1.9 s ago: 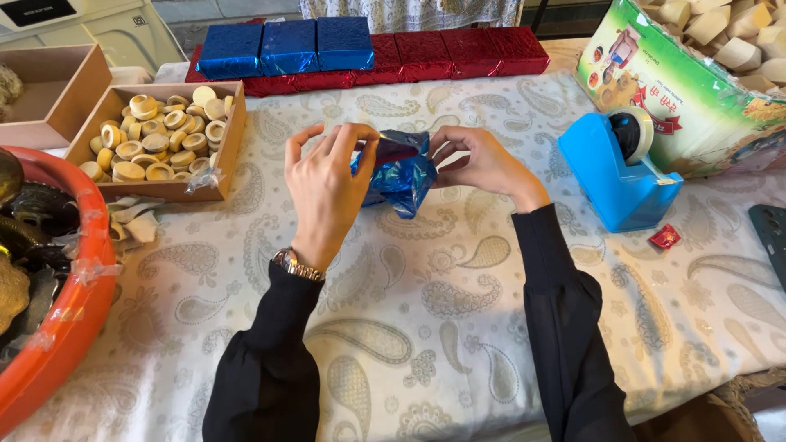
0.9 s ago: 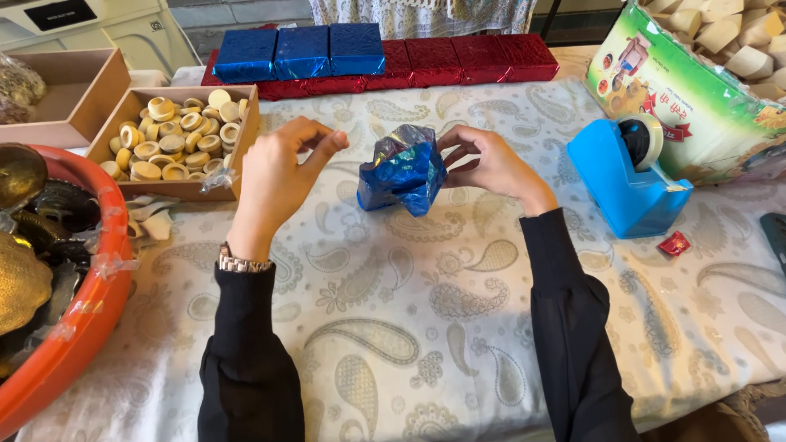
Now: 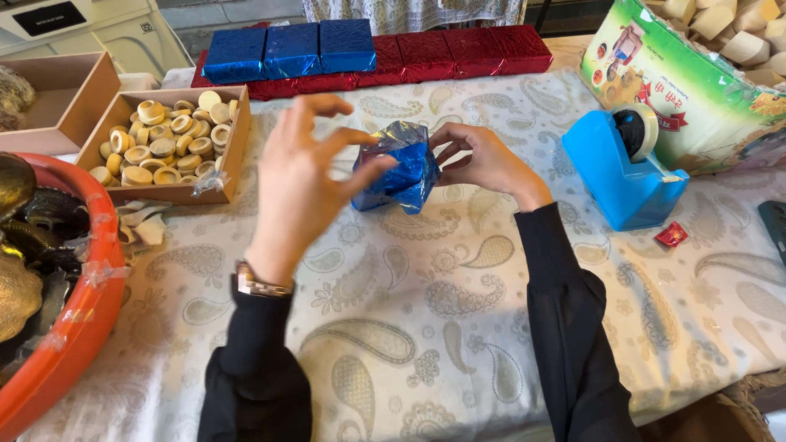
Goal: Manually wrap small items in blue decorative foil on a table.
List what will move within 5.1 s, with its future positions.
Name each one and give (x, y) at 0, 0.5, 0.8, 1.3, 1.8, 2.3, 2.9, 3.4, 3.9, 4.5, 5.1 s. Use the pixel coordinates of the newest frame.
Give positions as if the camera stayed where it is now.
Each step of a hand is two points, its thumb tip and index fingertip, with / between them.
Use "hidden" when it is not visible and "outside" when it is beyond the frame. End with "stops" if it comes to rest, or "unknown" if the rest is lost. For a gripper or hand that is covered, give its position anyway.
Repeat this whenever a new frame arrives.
left hand: (391, 164)/(365, 145) (397, 177)/(373, 160) (402, 202)/(394, 176) (356, 178)/(357, 167) (375, 146)/(358, 117) (372, 132)/(360, 113) (359, 165)/(355, 169) (379, 171)/(392, 143) (383, 161)/(353, 106) (382, 164)/(346, 103) (391, 184)/(362, 105)
right hand: (436, 182)/(428, 152) (435, 183)/(426, 151) (434, 181)/(426, 149) (433, 179)/(426, 147) (433, 180)/(424, 149) (428, 184)/(421, 155) (432, 179)/(426, 144) (429, 180)/(415, 150) (416, 177)/(421, 153) (413, 170)/(411, 142) (419, 152)/(414, 146)

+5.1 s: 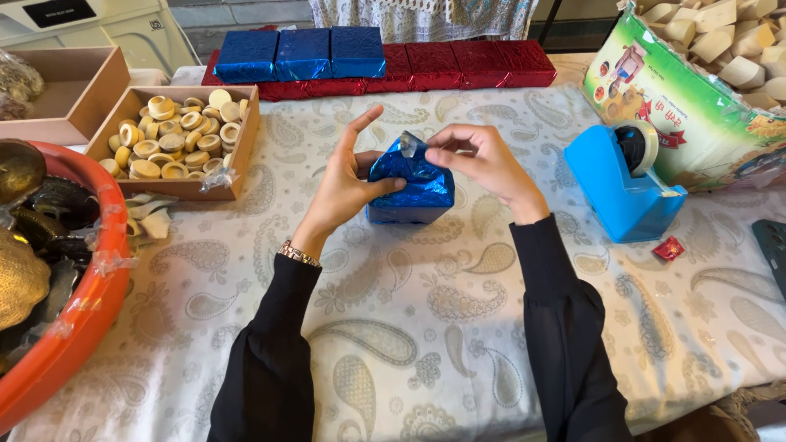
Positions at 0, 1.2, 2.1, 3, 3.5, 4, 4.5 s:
left hand: (402, 186)/(377, 108) (402, 177)/(377, 111) (402, 179)/(377, 114) (405, 176)/(380, 111) (408, 176)/(383, 110) (407, 173)/(379, 108) (393, 165)/(392, 151)
right hand: (431, 155)/(425, 150) (453, 136)/(462, 127) (437, 168)/(443, 159) (431, 176)/(427, 161) (446, 122)/(457, 109) (429, 166)/(434, 158) (430, 164)/(436, 156)

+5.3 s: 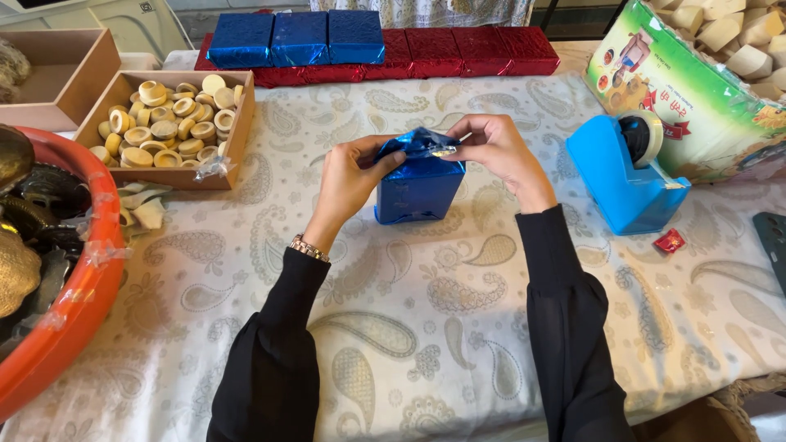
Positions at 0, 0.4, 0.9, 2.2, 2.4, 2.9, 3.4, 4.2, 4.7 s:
blue foil-wrapped box: (420, 178) (418, 184) (420, 182) (422, 182) (426, 181) (424, 178) (420, 175) (417, 166) (419, 161)
left hand: (401, 156)/(399, 139) (415, 170)/(411, 137) (410, 152)/(415, 134) (402, 162)/(418, 143) (423, 171)/(424, 149) (408, 174)/(425, 153) (410, 170)/(422, 148) (408, 176)/(424, 156) (406, 177)/(422, 161)
right hand: (445, 154)/(444, 142) (451, 155)/(446, 144) (439, 156)/(439, 141) (445, 158)/(436, 145) (449, 150)/(439, 138) (454, 148)/(442, 136) (450, 138)/(441, 125) (446, 163)/(448, 153) (429, 169)/(421, 130)

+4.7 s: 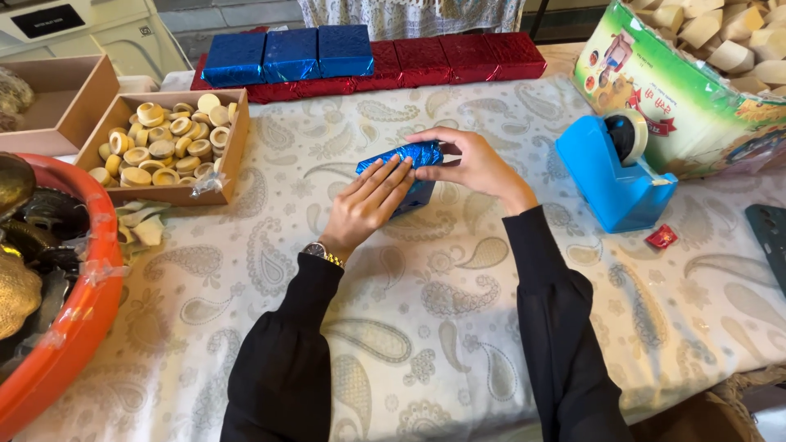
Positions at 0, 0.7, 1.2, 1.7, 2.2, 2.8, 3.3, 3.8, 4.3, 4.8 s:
piece of clear tape: hidden hidden hidden hidden hidden (659, 165) (666, 186) (668, 200) (432, 175) (417, 184)
left hand: (394, 187)/(409, 171) (403, 173)/(362, 127) (399, 173)/(373, 136) (399, 173)/(373, 144) (402, 175)/(376, 145) (404, 177)/(378, 147) (403, 179)/(376, 150) (403, 178)/(376, 148) stops
right hand: (417, 178)/(407, 140) (413, 174)/(406, 135) (422, 151)/(424, 106) (651, 183)/(662, 177) (667, 170)/(678, 170) (663, 161)/(663, 162) (669, 193)/(690, 178) (659, 201)/(685, 199) (433, 177)/(448, 164) (418, 185)/(437, 178)

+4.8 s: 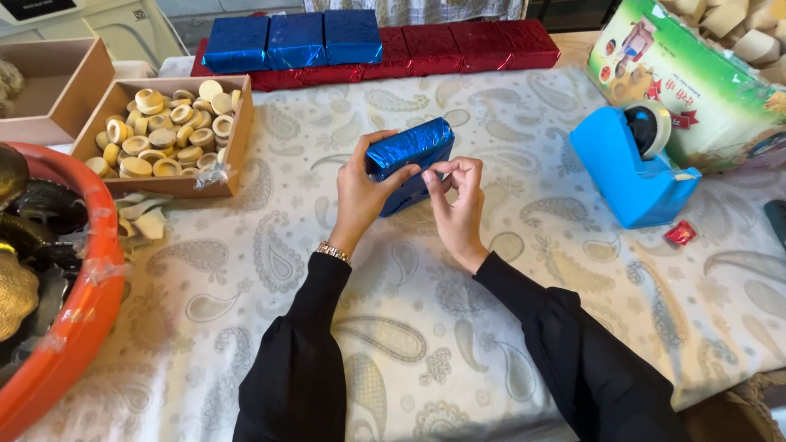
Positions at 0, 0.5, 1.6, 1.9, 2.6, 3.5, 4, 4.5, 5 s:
blue foil-wrapped box: (410, 161) (411, 162) (409, 165) (409, 167) (408, 174) (404, 141) (470, 109) (447, 44) (429, 7)
left hand: (418, 168)/(392, 133) (417, 170)/(392, 135) (413, 169)/(391, 136) (414, 172)/(390, 140) (397, 190)/(391, 145) (387, 190)/(418, 170) (395, 205)/(382, 166) (397, 199)/(384, 164) (399, 185)/(384, 151)
right hand: (428, 173)/(447, 166) (426, 168)/(445, 173) (426, 196)/(421, 172) (431, 192)/(427, 169) (410, 221)/(403, 220) (453, 167)/(442, 178) (491, 146)/(469, 159) (460, 67)/(458, 86) (454, 6)/(456, 31)

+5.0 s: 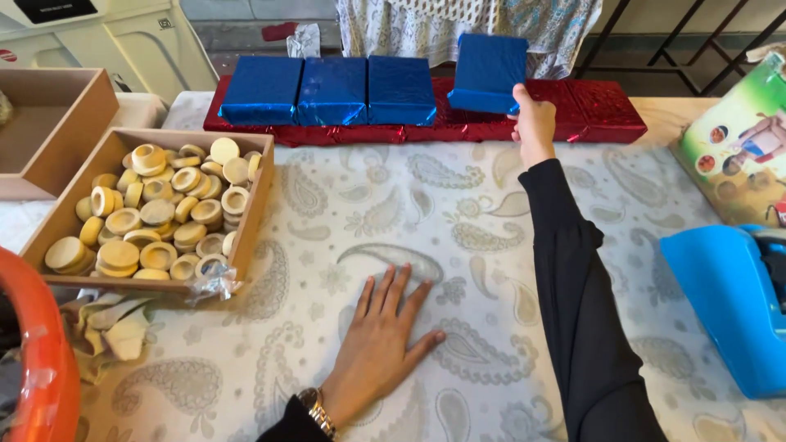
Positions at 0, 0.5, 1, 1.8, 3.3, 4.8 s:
blue foil-wrapped box: (489, 75) (471, 86) (468, 100) stops
crumpled pale scrap: (113, 328) (113, 328) (113, 328) (113, 328) (137, 316) (507, 392)
left hand: (442, 334)/(425, 278) (447, 334)/(429, 278) (452, 332)/(433, 278) (429, 323)/(420, 299) (189, 319)/(152, 297) (483, 398)/(470, 374)
right hand: (522, 82)/(519, 108) (505, 86)/(513, 101) (504, 94)/(513, 103) (473, 394)/(462, 343) (456, 387)/(449, 344) (510, 363)/(502, 365)

